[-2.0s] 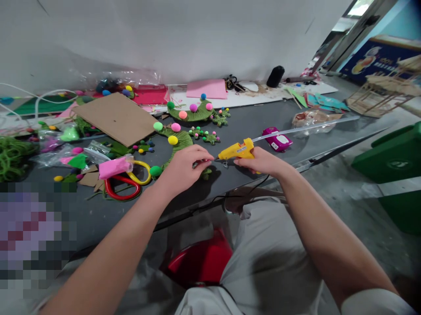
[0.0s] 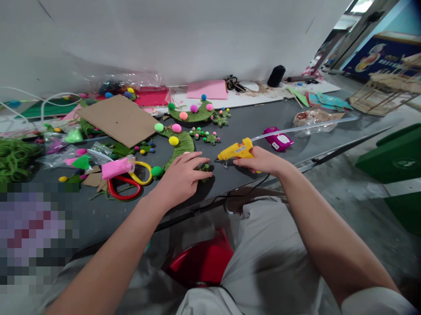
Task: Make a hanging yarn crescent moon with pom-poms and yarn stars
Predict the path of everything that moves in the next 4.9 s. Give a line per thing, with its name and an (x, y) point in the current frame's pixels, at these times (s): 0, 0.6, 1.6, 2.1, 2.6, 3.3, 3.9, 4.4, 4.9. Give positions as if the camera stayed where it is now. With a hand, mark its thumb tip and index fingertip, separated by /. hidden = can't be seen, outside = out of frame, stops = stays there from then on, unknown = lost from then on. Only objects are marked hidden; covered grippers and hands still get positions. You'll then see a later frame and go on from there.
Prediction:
yellow hot glue gun: (239, 151) (246, 142) (246, 136) (244, 139) stops
left hand: (196, 174)/(213, 177) (200, 178)/(213, 175) (183, 195)/(194, 184) (185, 194)/(194, 180) stops
right hand: (234, 163)/(239, 163) (237, 153)/(242, 155) (238, 147)/(247, 146) (246, 157)/(259, 160) (209, 167)/(225, 178) (204, 172)/(219, 181) stops

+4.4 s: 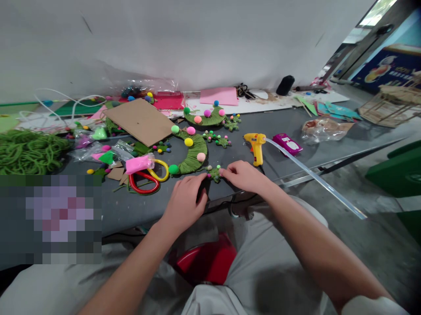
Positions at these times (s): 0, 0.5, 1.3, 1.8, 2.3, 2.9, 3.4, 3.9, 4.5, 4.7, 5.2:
large green yarn crescent with pom-poms: (197, 146) (197, 146) (197, 146) (197, 146) (197, 146) (195, 141) (194, 134) (187, 131) (201, 128) (203, 127) (204, 124)
left hand: (204, 191)/(209, 177) (203, 190)/(208, 177) (203, 189)/(208, 176) (191, 182)/(195, 172) (184, 175)/(181, 160) (187, 171)/(184, 158) (197, 165)/(188, 150) (196, 160)/(190, 146) (183, 172)/(179, 156) (176, 187)/(177, 176) (190, 172)/(191, 160)
right hand: (220, 170)/(234, 180) (221, 172)/(231, 180) (223, 168)/(233, 177) (219, 183)/(226, 174) (217, 180)/(227, 173) (197, 145)/(202, 150) (196, 136)/(201, 142) (186, 127)/(190, 130) (201, 116)/(188, 129) (206, 120)/(192, 130) (212, 121)/(194, 124)

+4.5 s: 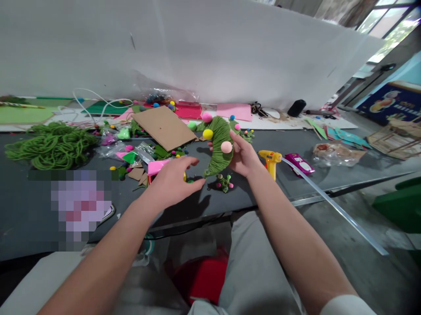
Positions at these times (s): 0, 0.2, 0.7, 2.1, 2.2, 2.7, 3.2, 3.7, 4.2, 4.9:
yellow hot glue gun: (271, 160) (271, 160) (271, 160) (271, 160) (271, 160) (271, 160) (270, 159) (259, 158) (231, 172) (229, 172)
large green yarn crescent with pom-poms: (220, 139) (222, 139) (225, 136) (218, 144) (216, 146) (205, 146) (190, 140) (182, 140) stops
left hand: (204, 180)/(200, 163) (193, 193)/(194, 182) (214, 181)/(213, 169) (212, 170)/(216, 170) (213, 169)/(217, 171) (216, 166)/(206, 174) (204, 160)/(197, 164) (201, 158)/(189, 166) stops
right hand: (229, 130)/(212, 139) (232, 134)/(215, 141) (237, 135)/(218, 136) (228, 142)/(216, 142) (226, 144)/(215, 144) (240, 149)/(236, 161) (262, 169)/(272, 176) (260, 161)/(251, 170) (231, 175)/(226, 189) (227, 175)/(228, 189)

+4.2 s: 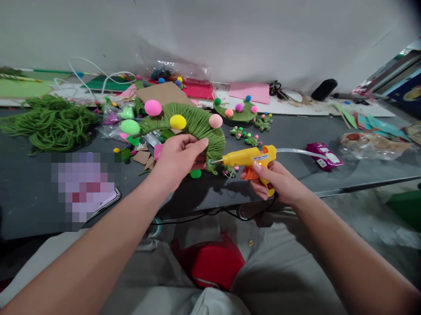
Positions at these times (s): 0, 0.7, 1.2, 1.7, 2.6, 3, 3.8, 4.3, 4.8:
right hand: (253, 163)/(243, 180) (247, 163)/(246, 179) (247, 162)/(246, 177) (249, 162)/(247, 178) (251, 176)/(245, 177) (244, 173)/(246, 177) stops

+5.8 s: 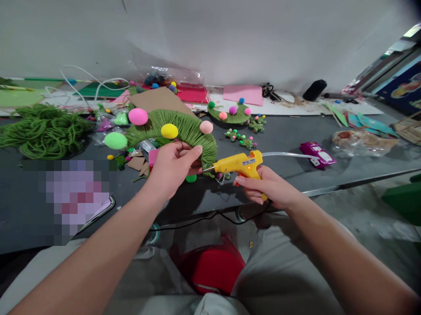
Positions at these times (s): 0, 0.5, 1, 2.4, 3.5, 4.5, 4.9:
yellow hot glue gun: (243, 164) (243, 165) (244, 164) (246, 162) (254, 160) (249, 163) (254, 163)
right hand: (236, 181)/(243, 184) (234, 181)/(242, 185) (236, 180)/(243, 185) (238, 178)/(244, 180) (244, 176)/(244, 179) (239, 175)/(247, 181) (242, 176)/(255, 187)

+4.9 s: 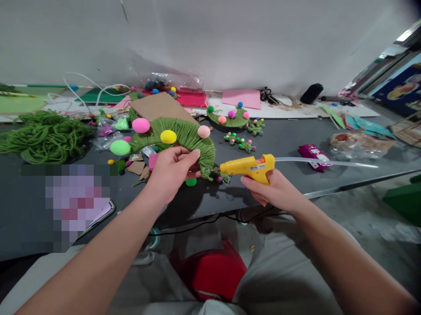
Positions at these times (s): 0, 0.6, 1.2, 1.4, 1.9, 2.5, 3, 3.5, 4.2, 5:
yellow hot glue gun: (253, 167) (282, 144) stops
large green yarn crescent with pom-poms: (183, 131) (182, 129) (182, 129) (182, 127) (179, 126) (174, 123) (181, 128) (186, 133) stops
large dark green pom-pom: (191, 181) (191, 181) (191, 181) (191, 181) (191, 181) (200, 193) (223, 157) (208, 169) stops
left hand: (203, 151)/(195, 159) (205, 149)/(193, 159) (205, 149)/(194, 158) (204, 149)/(194, 155) (200, 145)/(194, 150) (199, 144)/(191, 150) (200, 149)/(194, 155) (206, 154)/(196, 160) stops
right hand: (242, 179)/(255, 191) (274, 151)/(278, 155) (279, 162)/(290, 161) (275, 179)/(281, 185) (191, 190)/(203, 184) (205, 205)/(189, 190) (221, 167)/(223, 154) (213, 174)/(205, 163) (211, 176)/(205, 167) (207, 173)/(222, 172)

